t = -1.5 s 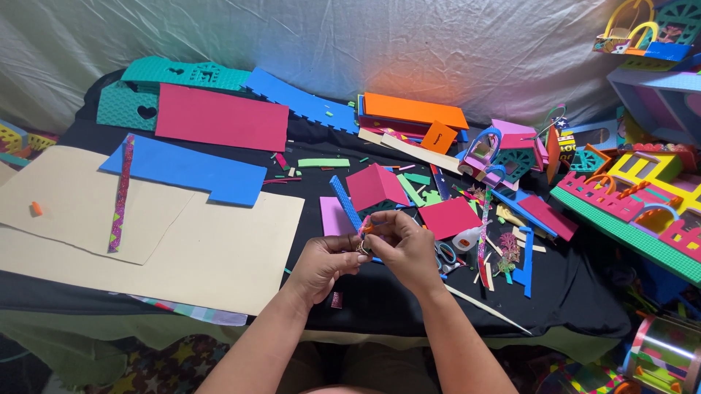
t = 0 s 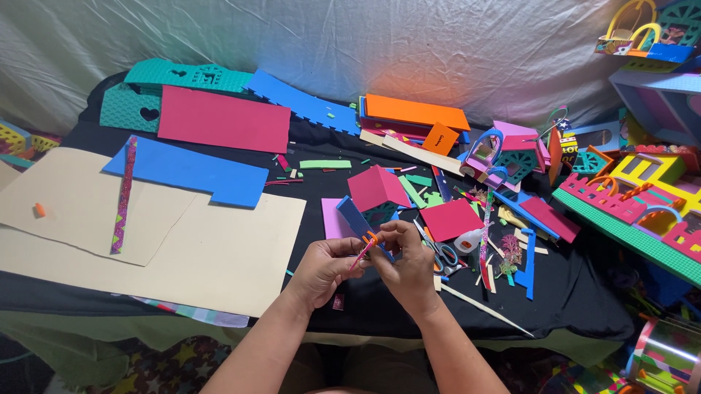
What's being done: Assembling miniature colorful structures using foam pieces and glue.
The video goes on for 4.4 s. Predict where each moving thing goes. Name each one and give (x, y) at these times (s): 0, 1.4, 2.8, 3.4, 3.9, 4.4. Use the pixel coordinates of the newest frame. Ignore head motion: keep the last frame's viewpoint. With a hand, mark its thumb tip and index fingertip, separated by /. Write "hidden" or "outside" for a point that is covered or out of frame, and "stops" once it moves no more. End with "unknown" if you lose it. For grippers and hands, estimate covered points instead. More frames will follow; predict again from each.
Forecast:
small white glue bottle: (468, 241) (468, 241) (468, 241) hidden hidden (481, 234)
right hand: (372, 246)/(384, 229) (379, 251)/(385, 243) (374, 247)/(385, 222) (458, 231)/(458, 224) (454, 232)/(471, 232) (469, 236)/(480, 235)

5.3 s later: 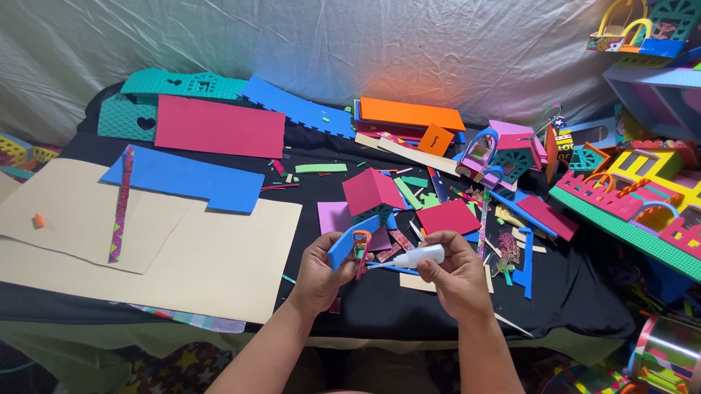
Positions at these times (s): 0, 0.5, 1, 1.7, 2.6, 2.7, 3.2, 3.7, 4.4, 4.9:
blue foam panel with orange arch and pink trim: (353, 240) (347, 257) (357, 268) (355, 270) (354, 267) (353, 267) (352, 266) (352, 266) (345, 261) (343, 258)
small white glue bottle: (419, 256) (420, 240) (402, 249) (398, 253) (392, 252) (391, 252) (388, 254) (386, 255) (458, 223) (464, 249)
left hand: (366, 264)/(356, 242) (358, 265)/(357, 243) (367, 273)/(367, 255) (363, 274)/(365, 257) (363, 272)/(365, 254) (363, 273)/(364, 255) (362, 271)/(364, 254) (360, 271)/(363, 253) (364, 271)/(357, 247) (360, 269)/(355, 244)
right hand: (421, 260)/(425, 240) (426, 246)/(429, 207) (403, 259)/(401, 223) (390, 261)/(390, 230) (382, 255)/(380, 228) (382, 254)/(380, 229) (379, 256)/(378, 232) (378, 260)/(376, 235) (472, 218)/(472, 210) (444, 243)/(458, 241)

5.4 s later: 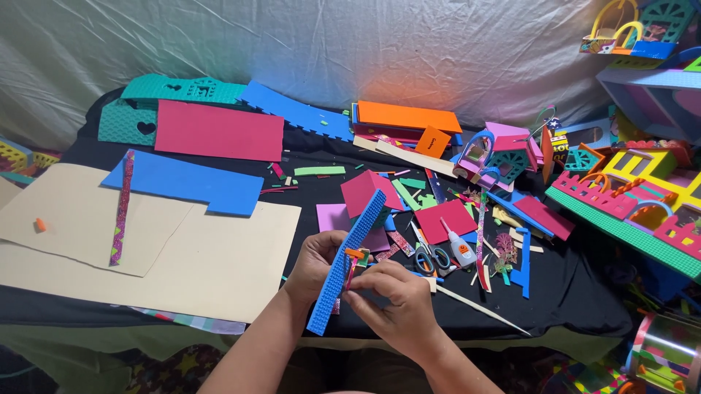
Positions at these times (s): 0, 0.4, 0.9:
right hand: (344, 293)/(349, 287) (366, 273)/(360, 274) (369, 264)/(370, 256)

